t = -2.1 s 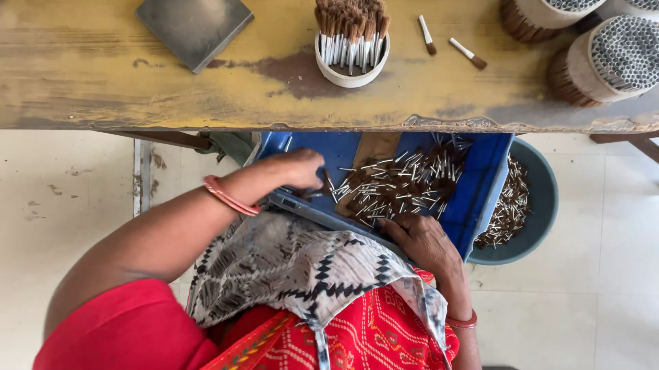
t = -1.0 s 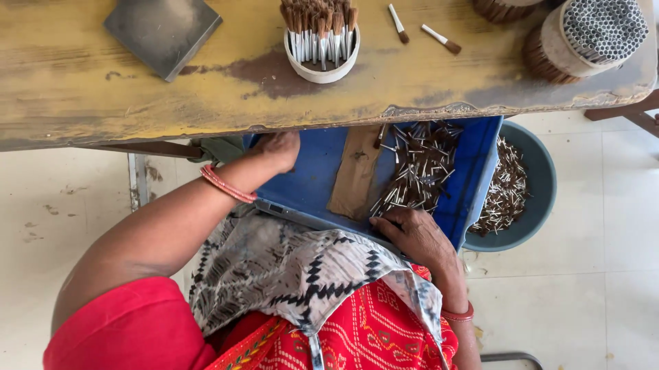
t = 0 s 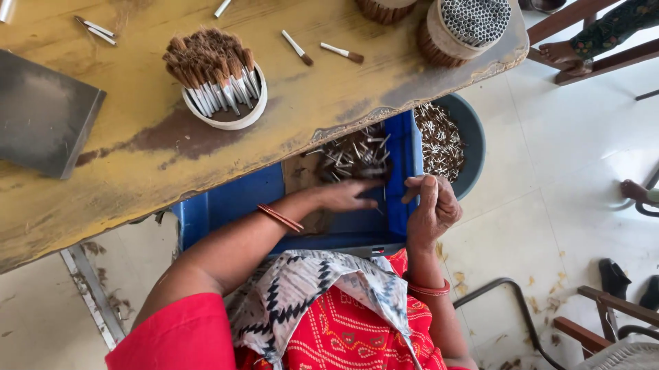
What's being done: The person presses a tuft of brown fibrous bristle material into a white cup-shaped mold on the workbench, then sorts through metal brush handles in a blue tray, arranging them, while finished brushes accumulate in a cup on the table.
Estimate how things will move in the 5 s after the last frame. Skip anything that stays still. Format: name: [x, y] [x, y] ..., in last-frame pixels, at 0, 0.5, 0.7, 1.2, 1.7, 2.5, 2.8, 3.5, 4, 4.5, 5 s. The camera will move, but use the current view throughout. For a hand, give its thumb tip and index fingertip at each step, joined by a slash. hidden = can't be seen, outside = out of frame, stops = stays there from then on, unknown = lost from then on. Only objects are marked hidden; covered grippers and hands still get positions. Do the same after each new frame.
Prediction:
bundle of metal-handled brush heads: hidden hidden hidden [337, 149] [321, 168] [324, 170] [325, 181] [314, 172] [311, 165] [308, 173] [308, 167]
loose bunch of metal-handled brush heads: [355, 154] [334, 150] [329, 154] [345, 178] [320, 202] stops
left hand: [376, 206]/[383, 183] [325, 176]/[318, 125] [321, 167]/[321, 122] [330, 149]/[321, 134] [332, 156]/[332, 146] [336, 187]/[337, 169] [337, 190]/[340, 171] [328, 178]/[330, 173] [323, 183]/[328, 163] [325, 189]/[319, 178] [319, 186]/[326, 172]
right hand: [432, 176]/[413, 182] [347, 175]/[354, 118] [338, 175]/[341, 141] [335, 165]/[339, 144] [336, 175]/[348, 154] [344, 166]/[352, 144] [347, 166]/[344, 155] [344, 165]/[338, 154] [316, 175]/[335, 137] [504, 168]/[486, 139] [328, 187]/[315, 167]

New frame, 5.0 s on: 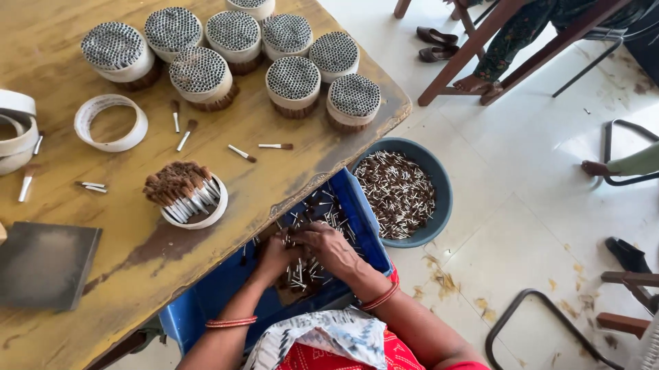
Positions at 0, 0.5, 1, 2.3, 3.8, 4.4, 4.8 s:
bundle of metal-handled brush heads: [288, 238] [277, 240] [282, 239] [286, 231] [280, 239] [284, 238] [269, 233]
left hand: [305, 251]/[307, 237] [266, 216]/[276, 217] [283, 216]/[293, 214] [301, 239]/[293, 218] [309, 245]/[309, 229] [291, 228]/[296, 217] [305, 245]/[310, 232]
right hand: [309, 249]/[291, 236] [306, 254]/[286, 238] [294, 250]/[283, 239] [300, 238]/[288, 223] [280, 272]/[270, 226] [304, 236]/[292, 227] [283, 263]/[265, 226]

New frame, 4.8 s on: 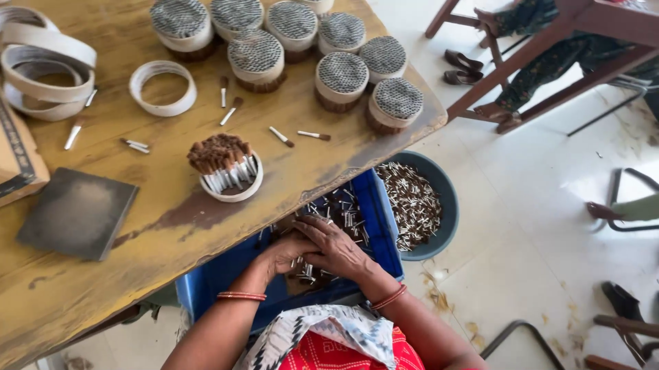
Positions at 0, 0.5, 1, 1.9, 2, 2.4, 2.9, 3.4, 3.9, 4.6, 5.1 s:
bundle of metal-handled brush heads: [293, 228] [308, 234] [308, 231] [297, 232] [297, 234] [298, 229] [305, 229] [304, 233] [321, 226] [323, 226] [309, 228]
left hand: [323, 247]/[328, 236] [307, 213]/[310, 217] [329, 248]/[334, 225] [324, 246]/[331, 228] [323, 248]/[327, 228] [297, 205]/[307, 203] [317, 216]/[321, 212] [325, 244]/[330, 222] [332, 234]/[324, 205] [337, 239]/[325, 191] [316, 212]/[319, 205]
right hand: [305, 259]/[294, 220] [322, 263]/[308, 252] [308, 254]/[305, 206] [301, 253]/[292, 212] [299, 255]/[292, 214] [304, 253]/[290, 239] [300, 252]/[298, 229] [304, 257]/[297, 213] [323, 217]/[320, 210] [326, 220]/[323, 215] [318, 226]/[311, 217]

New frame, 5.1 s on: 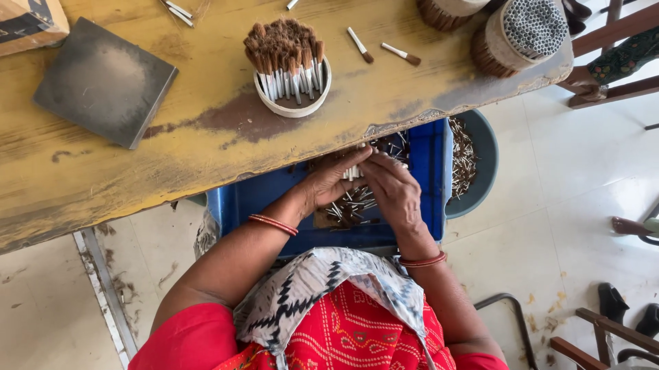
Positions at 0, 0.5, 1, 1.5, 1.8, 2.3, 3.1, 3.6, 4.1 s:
bundle of metal-handled brush heads: [353, 170] [351, 169] [350, 167] [351, 166] [348, 165] [346, 167] [345, 154] [371, 182] [373, 178]
left hand: [364, 153]/[368, 145] [362, 165]/[366, 149] [366, 180]/[367, 155] [363, 165]/[364, 150] [359, 162]/[358, 145] [364, 186]/[368, 162] [351, 160]/[343, 135] [380, 192]/[390, 131] [378, 195]/[390, 143]
right hand: [367, 171]/[364, 159] [379, 169]/[375, 154] [347, 193]/[345, 150] [375, 170]/[375, 163] [358, 174]/[358, 164] [342, 192]/[348, 145] [363, 165]/[370, 142] [369, 197]/[369, 164] [378, 164]/[376, 157]

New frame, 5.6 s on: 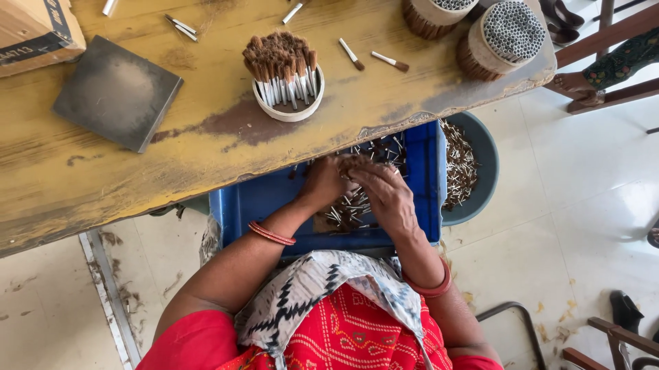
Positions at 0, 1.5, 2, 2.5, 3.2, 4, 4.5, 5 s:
bundle of metal-handled brush heads: [352, 173] [381, 171] [375, 172] [367, 174] [345, 188] [282, 78] [269, 75] [293, 78]
loose bunch of metal-handled brush heads: [350, 208] [353, 200] [338, 199] stops
left hand: [357, 182]/[366, 162] [339, 206]/[347, 189] [373, 189]/[373, 164] [365, 173]/[361, 163] [117, 279]/[93, 271] [273, 123]/[178, 5] [274, 125]/[181, 15] [319, 204]/[327, 201]
right hand: [361, 181]/[354, 170] [395, 142]/[387, 150] [390, 148]/[379, 144] [383, 147]/[372, 151] [341, 160]/[348, 172] [243, 75]/[255, 62] [227, 97]/[207, 2] [389, 220]/[379, 220]

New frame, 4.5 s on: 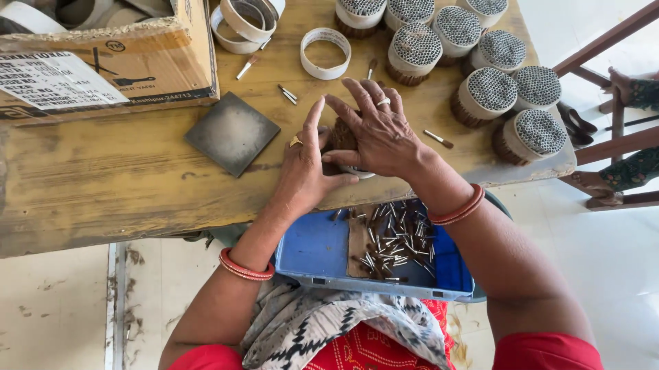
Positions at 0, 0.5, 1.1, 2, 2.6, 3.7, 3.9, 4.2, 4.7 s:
blue plastic tray: [373, 238] [373, 238] [373, 238] [373, 238] [373, 238] [387, 239] [399, 255] [406, 254] [401, 248]
bundle of metal-handled brush heads: [350, 142] [368, 146] stops
loose bunch of metal-handled brush heads: [393, 242] [393, 242] [417, 214] [403, 225] [400, 228] [387, 225] [392, 237] [395, 239] [404, 225]
left hand: [358, 181]/[316, 100] [365, 254]/[373, 252] [377, 222]/[378, 184] [390, 244]/[397, 196] [375, 203]/[385, 185] [387, 204]/[380, 192] [389, 220]/[381, 216] [385, 224]/[375, 220] [385, 206]/[379, 190]
right hand: [327, 156]/[330, 92] [430, 278]/[419, 278] [439, 242]/[440, 209] [401, 233]/[401, 184] [394, 222]/[390, 198] [384, 336]/[378, 292] [408, 328]/[406, 324] [401, 341]/[391, 315] [406, 244]/[395, 241]

